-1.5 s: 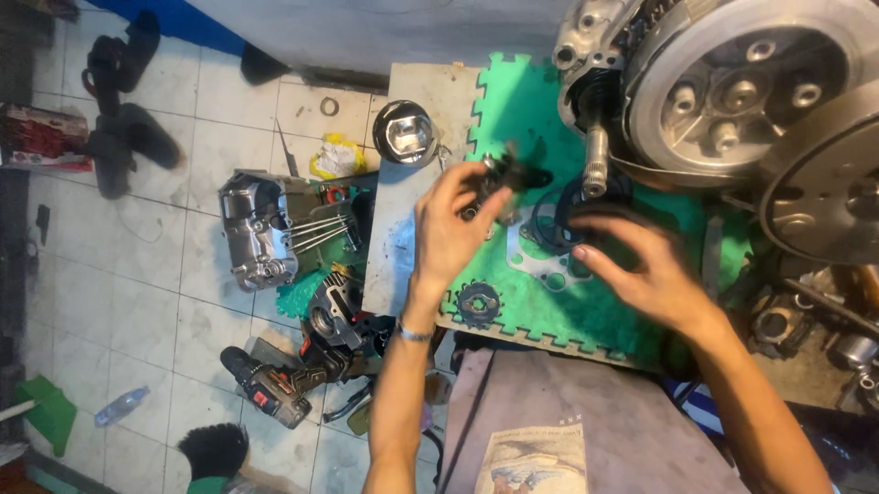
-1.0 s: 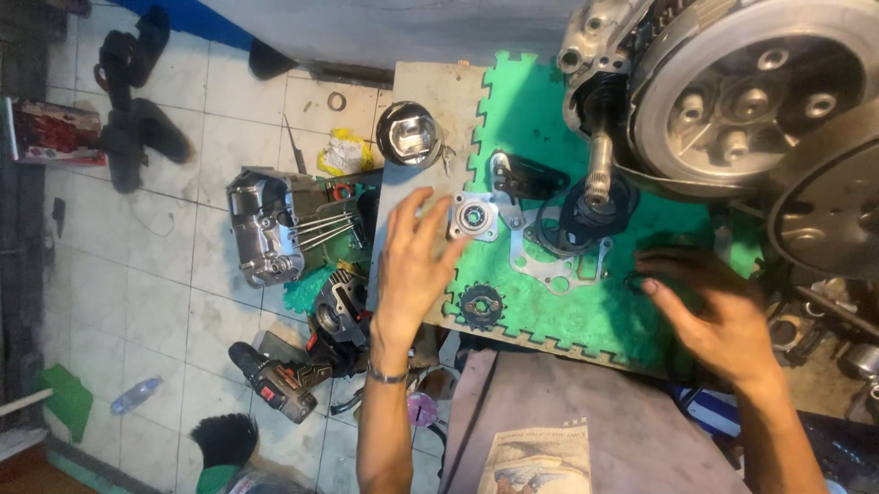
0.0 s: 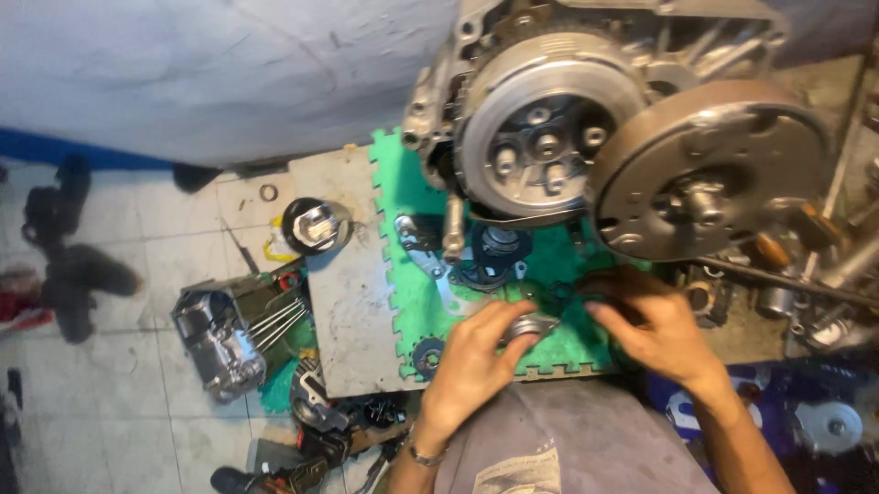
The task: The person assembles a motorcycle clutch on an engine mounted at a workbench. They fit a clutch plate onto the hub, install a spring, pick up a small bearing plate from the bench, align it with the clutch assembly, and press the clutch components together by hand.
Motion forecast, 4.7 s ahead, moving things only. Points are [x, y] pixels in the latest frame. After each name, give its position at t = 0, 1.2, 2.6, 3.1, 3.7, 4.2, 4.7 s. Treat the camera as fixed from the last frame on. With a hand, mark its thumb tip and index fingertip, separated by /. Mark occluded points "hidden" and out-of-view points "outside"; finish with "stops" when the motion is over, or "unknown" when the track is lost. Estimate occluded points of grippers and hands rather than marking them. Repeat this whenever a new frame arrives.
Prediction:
square silver bearing plate: [529, 328] [554, 328] [532, 311] [539, 285] hidden hidden [582, 283]
small dark sprocket: [430, 357] [439, 363] [541, 277] stops
left hand: [531, 337]/[528, 300] [440, 364]/[418, 345] [512, 336]/[492, 311] [322, 268]/[280, 257] [613, 321]/[600, 279] [535, 319]/[521, 303] [346, 436]/[338, 433]
right hand: [595, 306]/[590, 286] [595, 297]/[586, 272] [539, 327]/[539, 295] [539, 296]/[539, 267] [662, 287]/[686, 255] [609, 292]/[628, 265] [339, 419]/[322, 409]

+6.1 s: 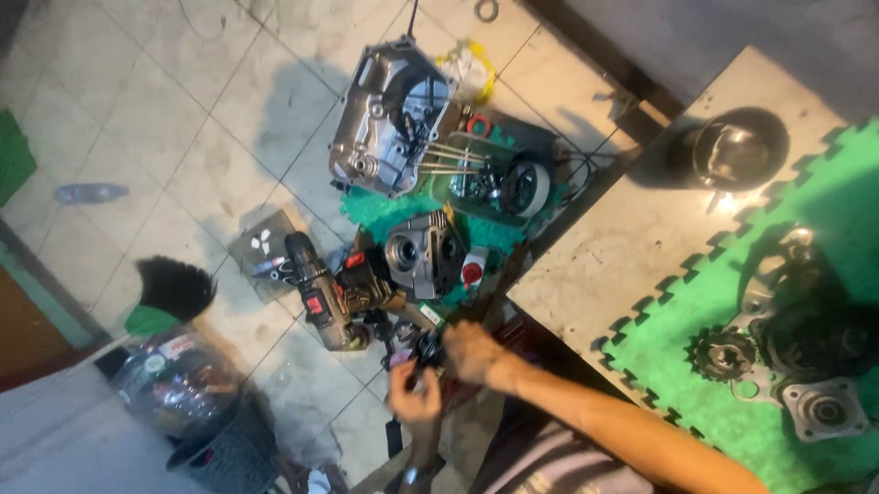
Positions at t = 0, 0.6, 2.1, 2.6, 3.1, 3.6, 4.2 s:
black cup of small parts: [431, 350] [738, 313] outside outside stops
left hand: [427, 366]/[414, 359] [709, 347]/[692, 271] outside outside outside outside outside
right hand: [457, 362]/[457, 354] [750, 316]/[751, 303] outside outside outside outside outside

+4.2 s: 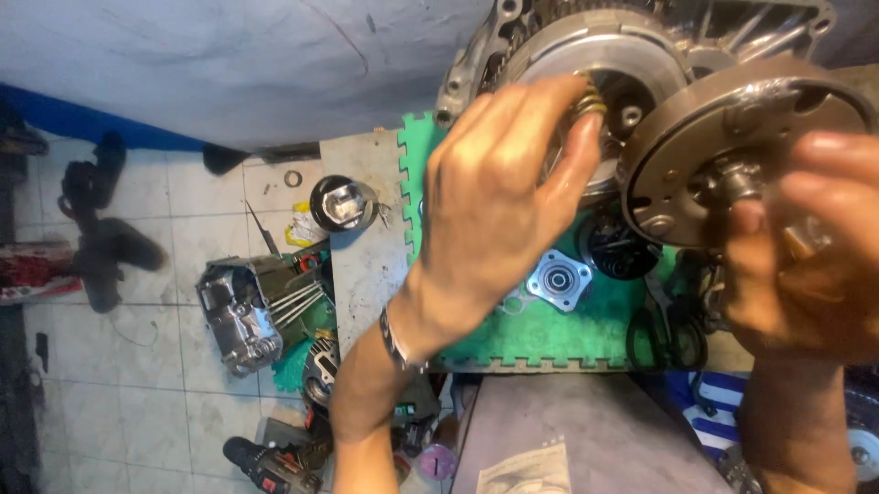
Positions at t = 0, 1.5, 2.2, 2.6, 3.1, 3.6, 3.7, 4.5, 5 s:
steel coil spring: hidden hidden [723, 131] [540, 130] [544, 143] stops
steel coil spring: hidden hidden hidden hidden [629, 221] [594, 182] [593, 187] [608, 308] [561, 278]
left hand: [587, 128]/[572, 98] [600, 282]/[595, 269] [614, 247]/[620, 247] [625, 270]/[618, 268] [624, 257]/[624, 248] [601, 204]/[573, 188] [599, 212]/[567, 197] [593, 316]/[568, 294] [563, 300]/[550, 286]
right hand: [733, 211]/[786, 185] [623, 268]/[659, 252] [715, 184]/[722, 147] [555, 167]/[549, 133] [699, 229]/[693, 202] [741, 231]/[752, 210] [730, 230]/[745, 213] [637, 324]/[644, 312] [634, 309]/[641, 301]

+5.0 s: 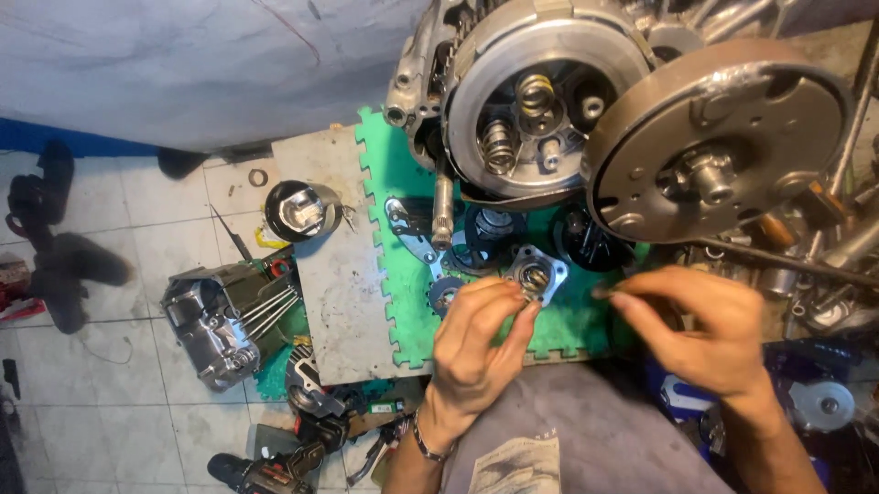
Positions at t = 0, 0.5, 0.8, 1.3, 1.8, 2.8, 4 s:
steel coil spring: [533, 280] [535, 169] [564, 181] [546, 161] stops
left hand: [534, 307]/[518, 297] [545, 211]/[531, 206] [567, 202]/[551, 175] [543, 206]/[559, 161] [580, 328]/[557, 325] [601, 294]/[598, 222] [539, 304]/[524, 284]
right hand: [609, 307]/[616, 297] [692, 263]/[698, 254] [697, 268]/[701, 259] [695, 265]/[700, 260] [610, 279]/[610, 249] [620, 278]/[625, 251] [641, 248]/[670, 109]

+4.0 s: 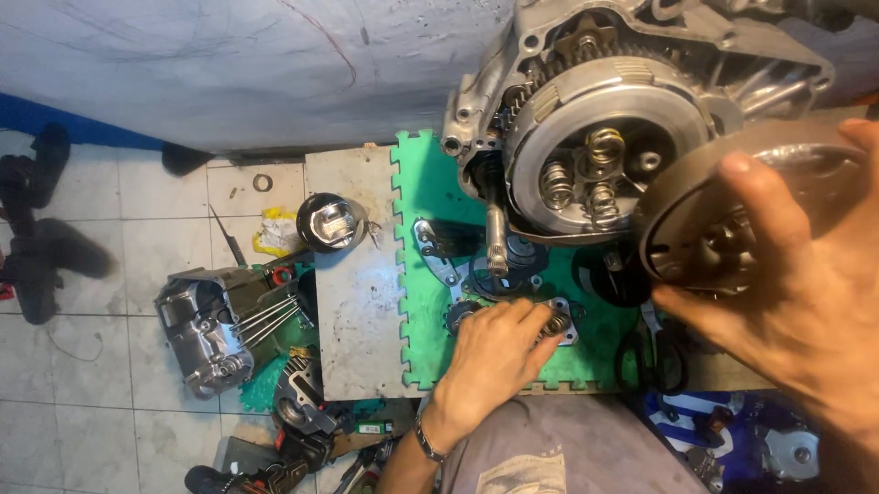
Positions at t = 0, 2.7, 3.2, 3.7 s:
right hand: [672, 296]/[734, 179] [773, 71]/[759, 53] [762, 140]/[771, 136] [754, 194]/[747, 165]

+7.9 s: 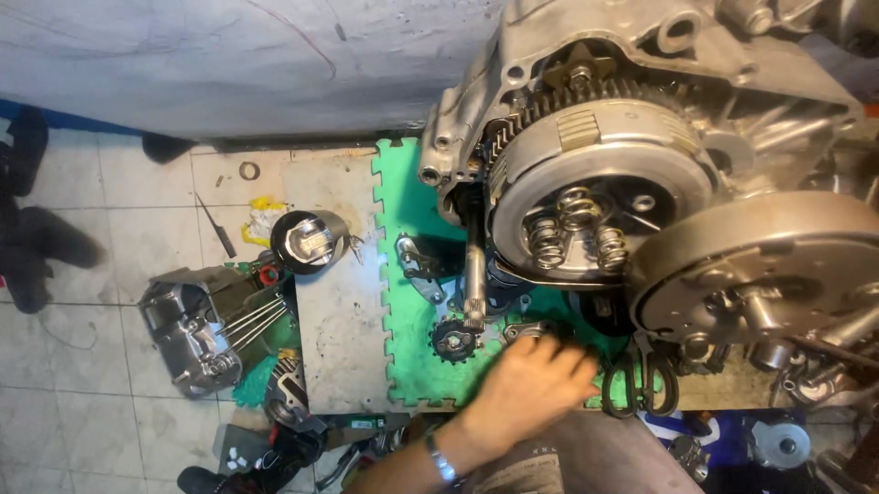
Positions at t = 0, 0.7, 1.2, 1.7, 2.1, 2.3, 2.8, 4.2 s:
square silver bearing plate: [529, 333] [529, 333] [529, 333] [529, 333] [529, 333] [529, 333] [529, 333] [577, 390]
steel coil spring: hidden hidden hidden hidden [644, 242] [649, 245] [634, 257] [634, 257]
large round clutch drum: [762, 281] [762, 281] [762, 281] [730, 274] [737, 308] [731, 301] [744, 304] [762, 319]
left hand: [582, 382]/[571, 372] [612, 297]/[617, 257] [638, 260]/[652, 220] [638, 246]/[643, 201] [615, 262]/[641, 209] [602, 292]/[636, 245] [779, 356]/[838, 339] [542, 403]/[557, 403]

